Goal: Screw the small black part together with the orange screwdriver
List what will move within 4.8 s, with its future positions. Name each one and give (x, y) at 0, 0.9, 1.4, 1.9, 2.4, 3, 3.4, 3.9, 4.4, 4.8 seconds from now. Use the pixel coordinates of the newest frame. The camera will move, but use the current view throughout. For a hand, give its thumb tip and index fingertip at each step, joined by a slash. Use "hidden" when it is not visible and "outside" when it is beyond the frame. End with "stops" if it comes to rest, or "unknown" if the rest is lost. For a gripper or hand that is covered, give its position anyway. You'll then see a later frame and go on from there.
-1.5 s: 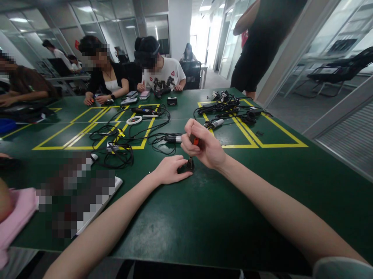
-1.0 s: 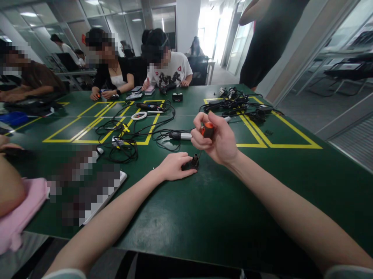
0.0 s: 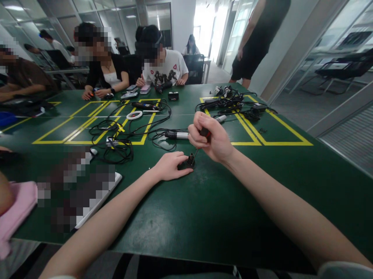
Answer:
right hand: (195, 116)/(203, 131) (194, 107)/(200, 137) (192, 113)/(201, 133) (196, 115)/(201, 128) (190, 122)/(199, 132) (194, 115)/(198, 130) (198, 111)/(199, 130) (197, 112)/(199, 133) (200, 105)/(198, 131) (194, 105)/(199, 140)

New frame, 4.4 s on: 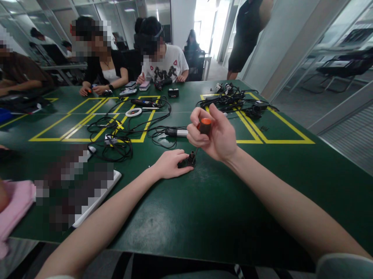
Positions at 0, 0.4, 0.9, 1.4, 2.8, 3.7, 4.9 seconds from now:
right hand: (202, 101)/(200, 128) (196, 100)/(201, 137) (195, 103)/(199, 130) (195, 107)/(197, 127) (199, 107)/(200, 128) (196, 106)/(200, 137) (197, 102)/(198, 135)

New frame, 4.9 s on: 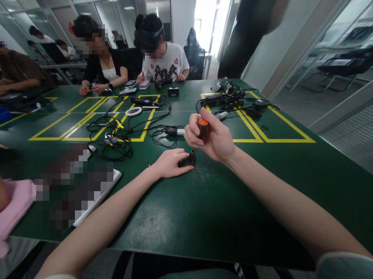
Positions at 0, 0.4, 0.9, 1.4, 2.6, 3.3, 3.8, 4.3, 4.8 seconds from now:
left hand: (193, 167)/(185, 164) (193, 167)/(184, 164) (193, 167)/(184, 164) (192, 167)/(185, 164) (181, 163)/(184, 165) (182, 163)/(186, 163) (184, 166)/(188, 163) (186, 166)/(186, 164) (192, 166)/(185, 165)
right hand: (198, 100)/(198, 134) (201, 109)/(199, 127) (201, 103)/(199, 134) (199, 99)/(200, 134) (199, 100)/(203, 139) (203, 95)/(201, 138) (206, 96)/(200, 136) (198, 107)/(199, 130) (199, 102)/(199, 133)

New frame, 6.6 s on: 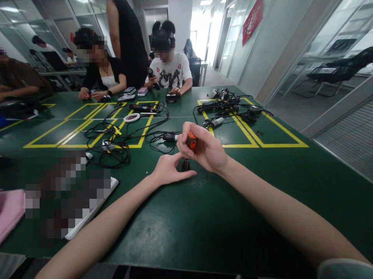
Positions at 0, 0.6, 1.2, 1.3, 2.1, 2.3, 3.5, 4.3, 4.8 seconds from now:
left hand: (195, 172)/(183, 168) (198, 170)/(192, 157) (190, 170)/(190, 169) (189, 170)/(190, 169) (196, 179)/(191, 172) (193, 181)/(192, 171) (195, 177)/(190, 169) stops
right hand: (190, 121)/(186, 142) (190, 115)/(184, 145) (196, 112)/(188, 147) (195, 113)/(186, 148) (187, 116)/(183, 141) (189, 118)/(188, 133) (188, 114)/(188, 139) (195, 111)/(188, 139) (197, 106)/(191, 142)

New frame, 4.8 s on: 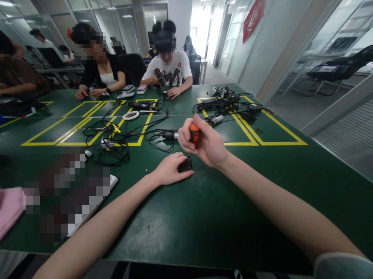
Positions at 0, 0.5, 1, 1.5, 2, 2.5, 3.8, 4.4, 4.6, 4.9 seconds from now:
right hand: (197, 103)/(190, 139) (192, 113)/(191, 134) (193, 115)/(189, 136) (192, 111)/(189, 139) (193, 113)/(189, 136) (195, 104)/(191, 134) (194, 107)/(189, 129) (188, 114)/(185, 126) (189, 114)/(185, 129) (189, 115)/(184, 131)

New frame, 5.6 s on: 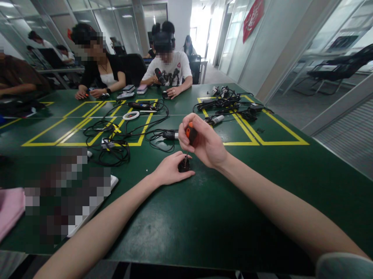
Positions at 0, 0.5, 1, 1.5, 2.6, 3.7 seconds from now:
left hand: (194, 174)/(191, 160) (196, 173)/(183, 168) (196, 172)/(183, 169) (195, 171)/(185, 165) (190, 167)/(189, 167) (194, 178)/(189, 169)

